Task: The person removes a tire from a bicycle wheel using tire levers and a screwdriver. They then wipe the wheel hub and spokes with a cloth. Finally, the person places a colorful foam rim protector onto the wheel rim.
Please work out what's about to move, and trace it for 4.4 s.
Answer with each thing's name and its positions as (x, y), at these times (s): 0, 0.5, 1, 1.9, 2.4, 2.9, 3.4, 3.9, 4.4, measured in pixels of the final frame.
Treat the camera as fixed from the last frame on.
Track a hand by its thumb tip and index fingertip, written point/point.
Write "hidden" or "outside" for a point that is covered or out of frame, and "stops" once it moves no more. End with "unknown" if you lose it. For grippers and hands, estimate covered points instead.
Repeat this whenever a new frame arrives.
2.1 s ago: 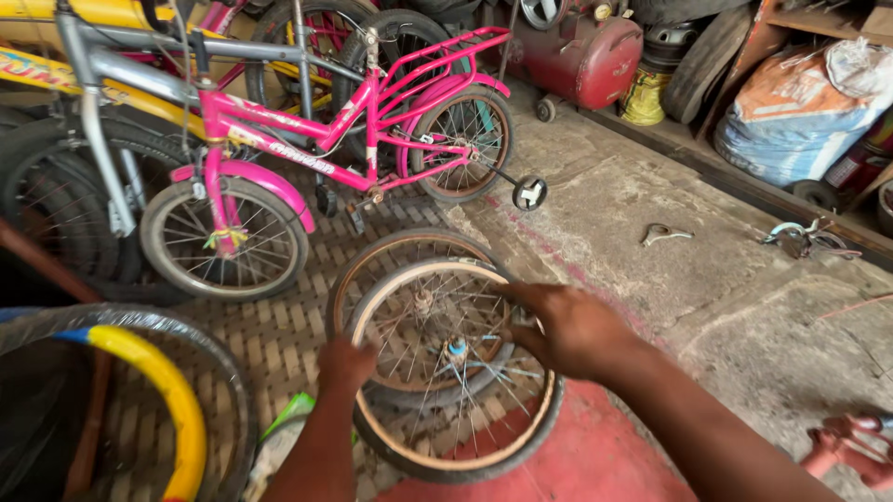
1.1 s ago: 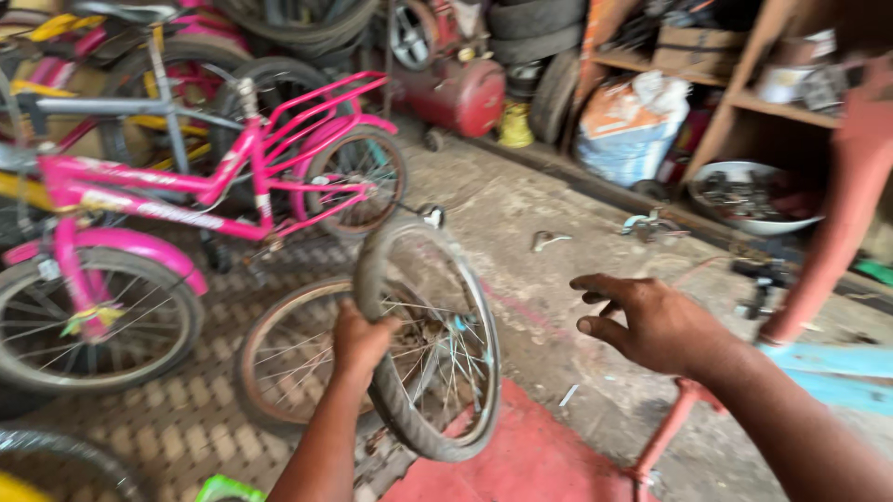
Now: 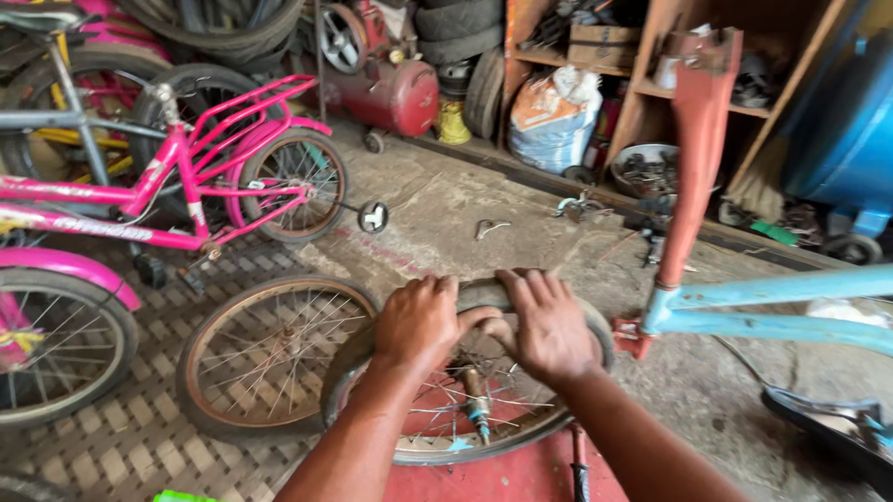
bicycle wheel with blue hub and worn tire: (467, 374) (466, 371) (514, 390) (860, 486) outside (809, 450) (527, 407) (461, 396) (488, 421)
long screwdriver with beige handle: hidden hidden hidden outside outside outside (868, 420) (626, 367) (658, 377)
left hand: (495, 312)/(446, 287) (484, 300)/(442, 291) (589, 348)/(553, 295) outside outside outside/(889, 365) (566, 332)/(538, 273) (503, 302)/(460, 288) (527, 330)/(479, 310)
right hand: (479, 324)/(502, 269) (472, 313)/(494, 276) (741, 389)/(762, 380) outside outside outside outside/(882, 415) (650, 399)/(643, 362) (677, 400)/(668, 367)

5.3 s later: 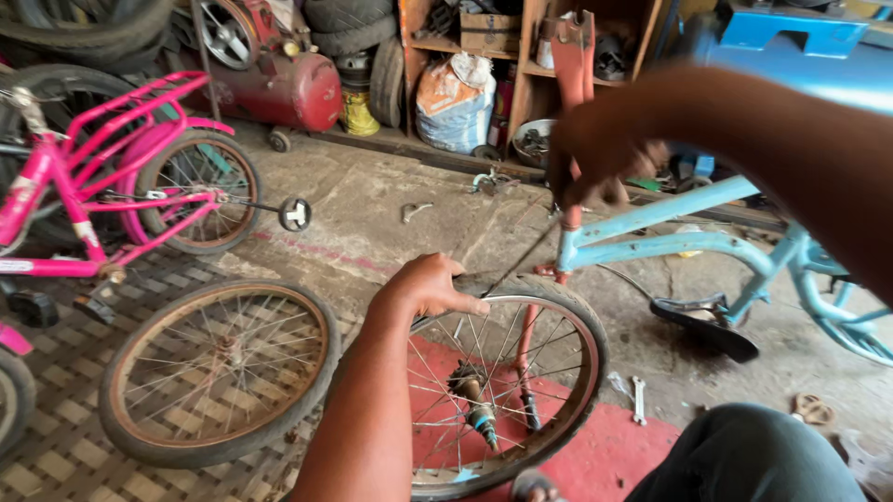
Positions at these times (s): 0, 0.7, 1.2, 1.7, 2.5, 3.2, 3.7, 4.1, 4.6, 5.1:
bicycle wheel with blue hub and worn tire: (474, 388) (448, 370) (438, 362) (439, 366) (435, 364) (468, 373) (478, 377) (497, 375) (517, 377) (639, 380)
long screwdriver with beige handle: (551, 229) (513, 211) (527, 287) (504, 244) (489, 296) (472, 201) (468, 207) (504, 206) (535, 196) (805, 296)
left hand: (481, 314)/(454, 299) (453, 277)/(425, 254) (438, 274)/(409, 258) (441, 285)/(410, 263) (440, 287)/(407, 269) (494, 282)/(458, 291) (503, 239)/(486, 257) (511, 231)/(502, 262) (542, 225)/(515, 268) (786, 314)/(705, 327)
right hand: (573, 208)/(571, 218) (520, 208)/(524, 210) (545, 297)/(536, 292) (535, 251)/(538, 248) (502, 308)/(507, 296) (427, 145)/(432, 150) (392, 130)/(417, 167) (465, 155)/(452, 147) (648, 160)/(618, 182) outside

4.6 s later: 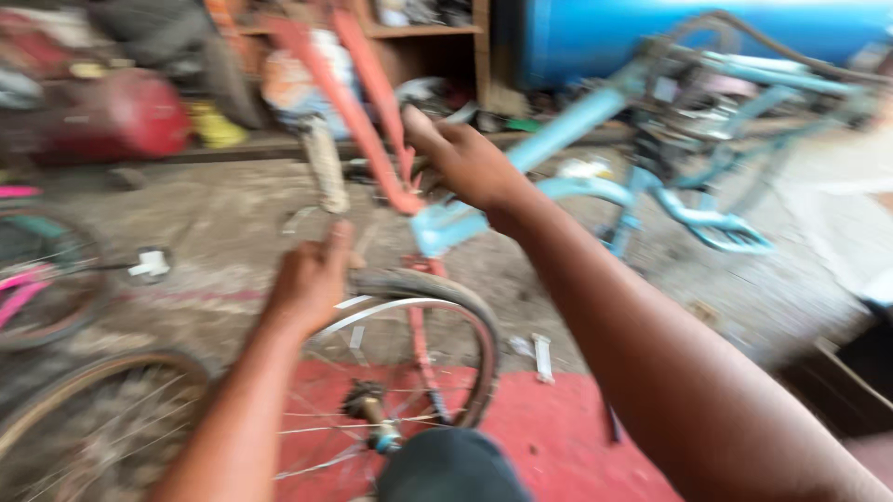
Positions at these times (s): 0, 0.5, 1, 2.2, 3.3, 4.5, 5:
bicycle wheel with blue hub and worn tire: (366, 397) (484, 364) (561, 355) (337, 405) (313, 412) (297, 429) (316, 452)
long screwdriver with beige handle: (331, 192) (626, 223) (723, 277) (358, 209) (309, 209) (276, 222) (253, 255)
blue-handled screwdriver: hidden hidden outside (434, 298) hidden (358, 273) (337, 303)
left hand: (346, 224)/(345, 274) (610, 250)/(549, 280) (697, 292)/(618, 288) (353, 236)/(346, 286) (304, 232)/(314, 285) (274, 258)/(286, 307) (268, 302)/(283, 335)
right hand: (418, 125)/(412, 153) (786, 395)/(785, 406) outside (447, 308)/(432, 294) (401, 297)/(390, 290) (348, 202)/(358, 212) (293, 287)/(303, 287)

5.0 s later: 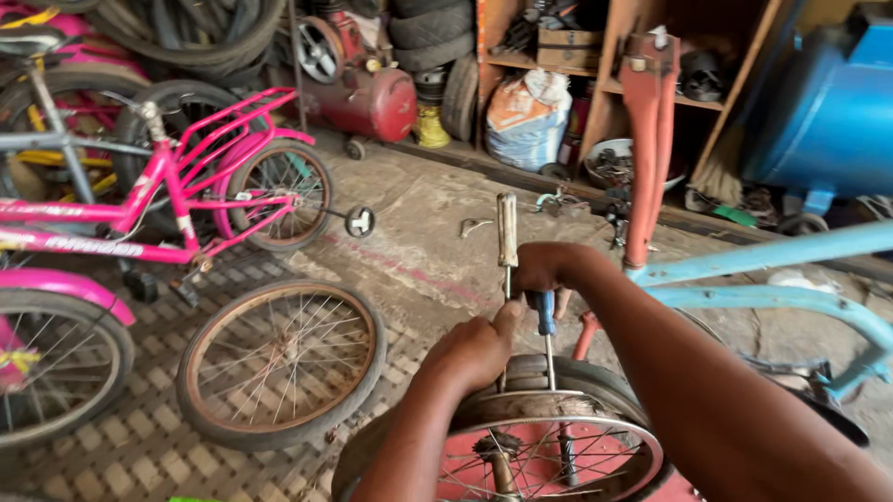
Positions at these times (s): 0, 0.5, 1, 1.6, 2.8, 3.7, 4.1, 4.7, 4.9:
bicycle wheel with blue hub and worn tire: (502, 449) (497, 428) (508, 422) (511, 401) (482, 414) (466, 404) (461, 405) (455, 410) (444, 411)
long screwdriver with beige handle: (508, 257) (514, 244) (582, 283) (595, 318) hidden (647, 304) (617, 344) (572, 355) (554, 355)
blue-handled screwdriver: (547, 323) (534, 305) (535, 283) (532, 298) (489, 251) (449, 253) (437, 253) (425, 256) (401, 263)
left hand: (514, 301)/(496, 331) (518, 291)/(508, 309) (567, 345)/(547, 306) (535, 390)/(512, 356) (536, 308)/(495, 318) (491, 277)/(466, 303) (485, 278)/(452, 302) (469, 277)/(437, 305) (448, 278)/(421, 313)
right hand: (513, 294)/(517, 297) (504, 276)/(507, 282) (494, 256)/(501, 272) (496, 285)/(502, 298) (755, 232)/(747, 210) (626, 305)/(606, 305) (603, 354)/(582, 348) (572, 371)/(563, 354) (549, 365)/(535, 347)

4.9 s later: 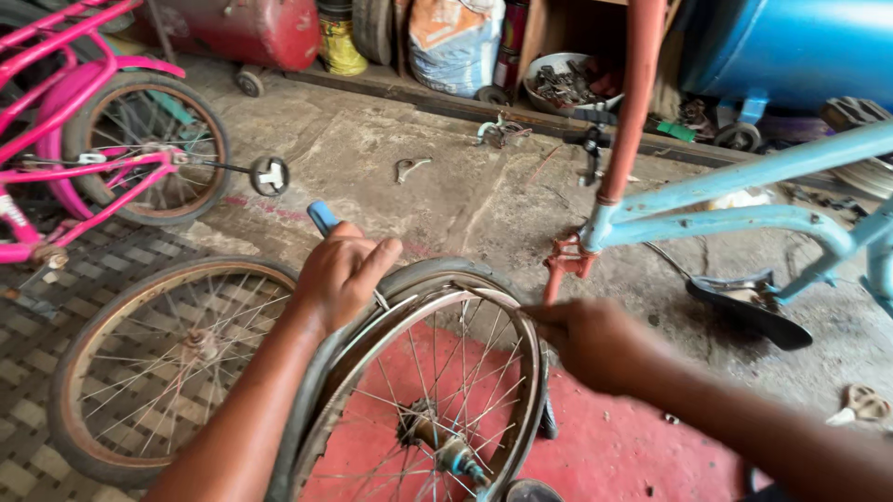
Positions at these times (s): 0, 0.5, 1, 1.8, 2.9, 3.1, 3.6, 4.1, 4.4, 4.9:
bicycle wheel with blue hub and worn tire: (416, 407) (407, 403) (435, 400) (397, 431) (407, 430) (398, 435) (402, 456) (401, 427) (459, 351) (464, 350)
long screwdriver with beige handle: (537, 315) (565, 282) (481, 214) (514, 275) (561, 337) (678, 379) (512, 240) (557, 233) (579, 184) (602, 201)
blue-handled screwdriver: (329, 227) (306, 220) (337, 236) (343, 265) (381, 261) (364, 264) (348, 299) (315, 265) (282, 290) (229, 449)
left hand: (397, 240)/(367, 287) (391, 245)/(365, 285) (431, 285)/(385, 326) (444, 300)/(385, 320) (467, 277)/(415, 292) (457, 280)/(405, 304) (468, 328)/(406, 348) (441, 306)/(382, 309) (417, 269)/(376, 260) (487, 241)/(448, 229)
right hand: (534, 330)/(512, 308) (554, 292)/(505, 268) (435, 220)/(478, 189) (486, 253)/(515, 279) (575, 360)/(558, 351) (569, 344)/(565, 340) (497, 244)/(498, 225) (542, 240)/(532, 230) (546, 217)/(537, 202) (569, 225)/(565, 215)

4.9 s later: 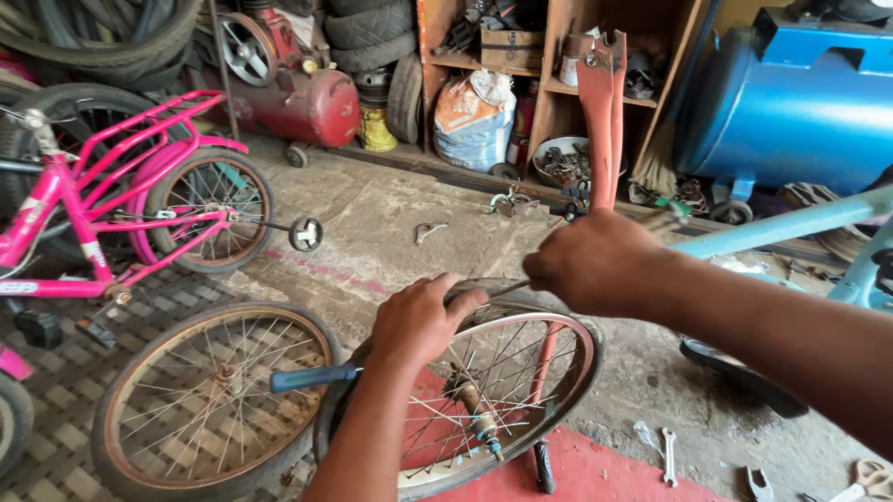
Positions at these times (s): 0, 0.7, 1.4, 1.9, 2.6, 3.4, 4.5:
bicycle wheel with blue hub and worn tire: (460, 390) (454, 386) (427, 386) (433, 385) (426, 388) (426, 396) (467, 408)
long screwdriver with beige handle: (572, 265) (618, 239) (568, 277) (561, 256) (528, 322) (506, 319) (654, 376)
left hand: (482, 294)/(453, 285) (481, 284)/(457, 278) (455, 287)/(423, 267) (459, 291)/(432, 268) (454, 285)/(419, 284) (458, 293)/(426, 294) (495, 309)/(471, 312)
right hand: (545, 282)/(544, 275) (557, 302)/(563, 295) (556, 283)/(548, 282) (542, 266)/(543, 266) (530, 326)/(522, 319) (506, 321)/(503, 327) (607, 355)/(613, 352)

